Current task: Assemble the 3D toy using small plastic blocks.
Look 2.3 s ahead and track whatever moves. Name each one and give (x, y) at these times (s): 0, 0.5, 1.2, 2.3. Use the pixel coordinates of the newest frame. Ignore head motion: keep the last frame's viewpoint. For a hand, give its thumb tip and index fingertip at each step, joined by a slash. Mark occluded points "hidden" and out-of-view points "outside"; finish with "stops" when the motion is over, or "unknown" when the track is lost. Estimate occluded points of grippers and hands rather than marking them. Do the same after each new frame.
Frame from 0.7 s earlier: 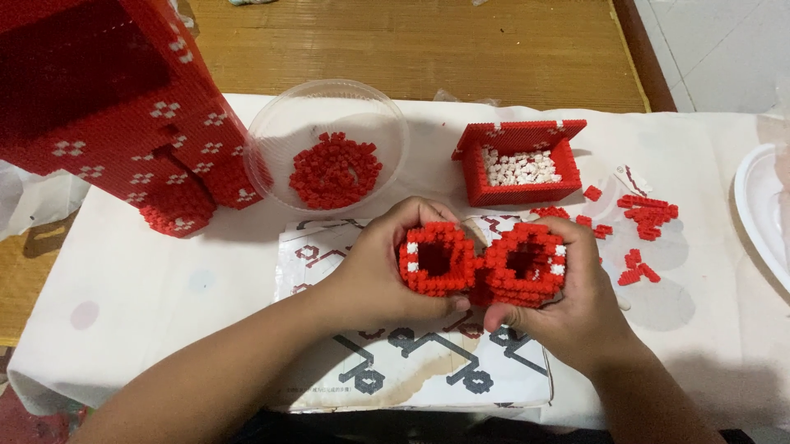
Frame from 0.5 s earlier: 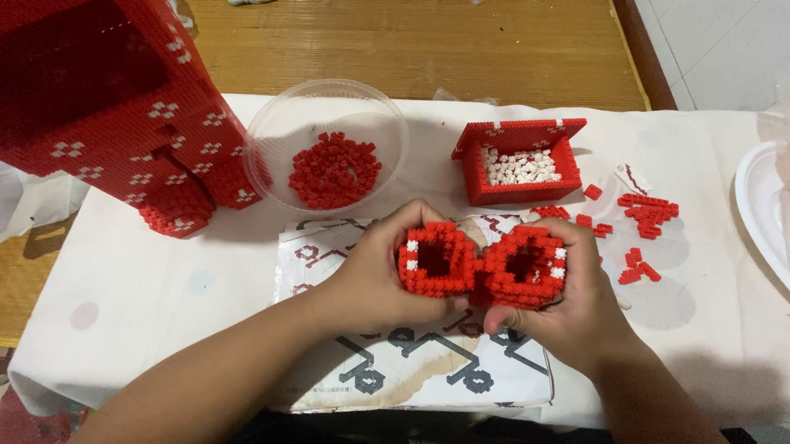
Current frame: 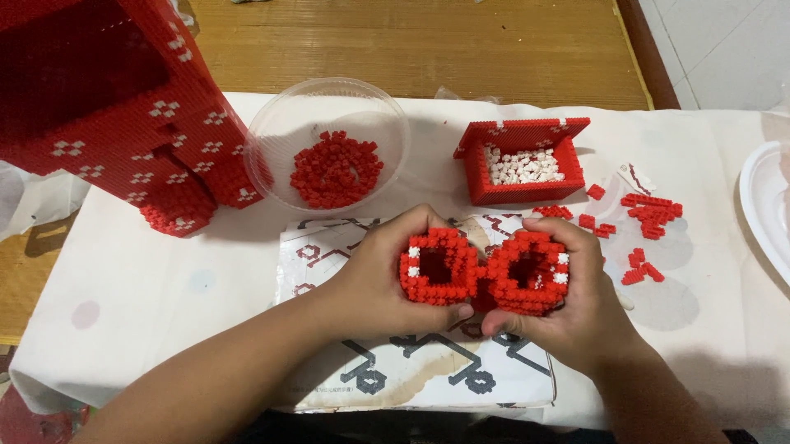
red block tube with white dots: (439, 266) (437, 273) (438, 274) (443, 294)
left hand: (468, 315)/(444, 258) (452, 319)/(462, 258) (466, 329)/(472, 265) (449, 352)/(468, 273)
right hand: (497, 334)/(538, 222) (490, 330)/(537, 226) (495, 359)/(541, 227) (502, 350)/(540, 222)

